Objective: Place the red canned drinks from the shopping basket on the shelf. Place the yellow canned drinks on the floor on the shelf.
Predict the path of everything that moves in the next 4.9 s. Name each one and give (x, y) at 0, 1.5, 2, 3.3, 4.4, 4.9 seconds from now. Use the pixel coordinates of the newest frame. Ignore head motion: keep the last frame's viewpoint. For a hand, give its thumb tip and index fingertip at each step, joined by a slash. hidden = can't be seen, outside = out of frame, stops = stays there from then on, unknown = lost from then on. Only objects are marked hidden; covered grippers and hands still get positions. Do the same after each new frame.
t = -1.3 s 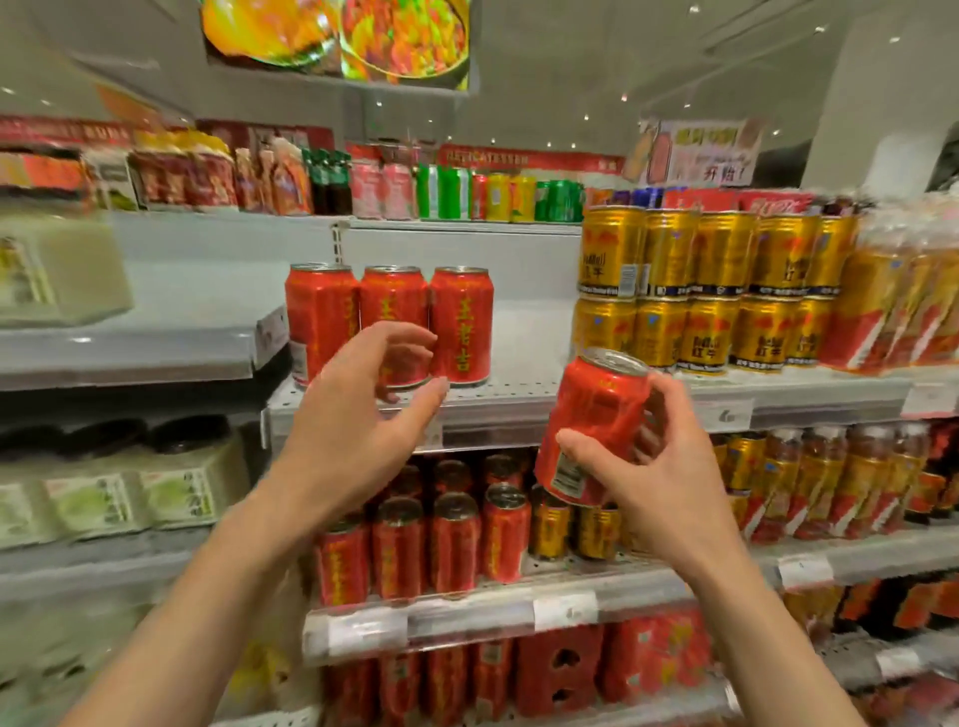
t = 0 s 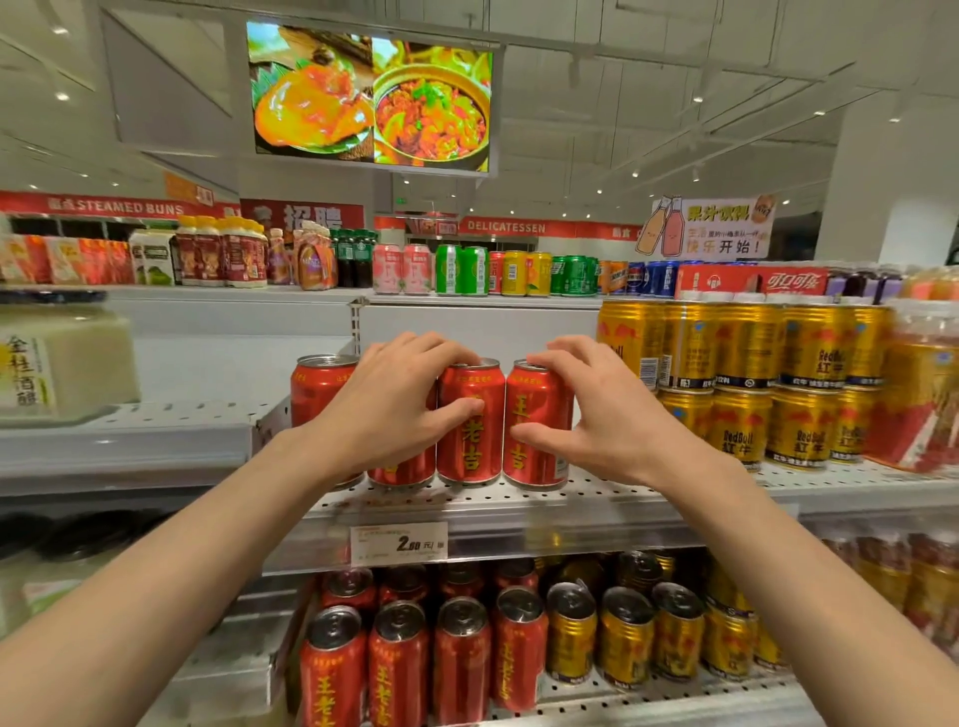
left hand: (487, 397)/(481, 354) outside outside outside outside outside
right hand: (514, 426)/(526, 351) outside unknown

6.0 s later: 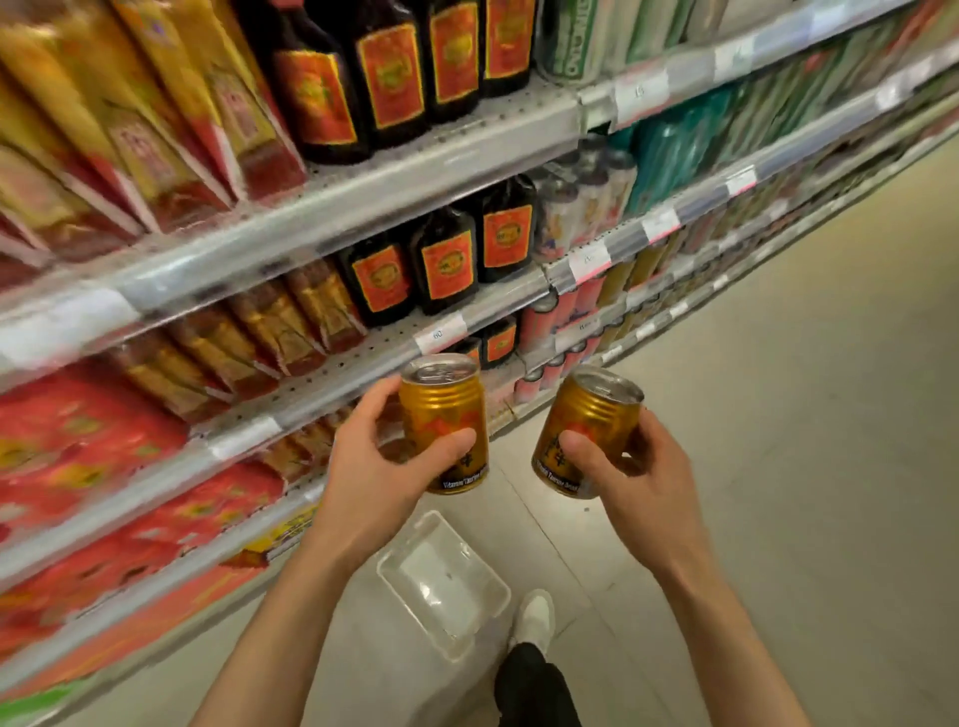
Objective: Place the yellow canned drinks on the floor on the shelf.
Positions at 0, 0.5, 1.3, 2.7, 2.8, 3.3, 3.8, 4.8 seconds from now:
gold Red Bull can: (445, 423) outside hidden outside outside hidden hidden hidden
gold Red Bull can: (587, 432) (6, 648) outside outside outside outside outside outside
left hand: (469, 439)/(436, 378) outside unknown
right hand: (571, 441)/(592, 401) outside/(54, 567) unknown

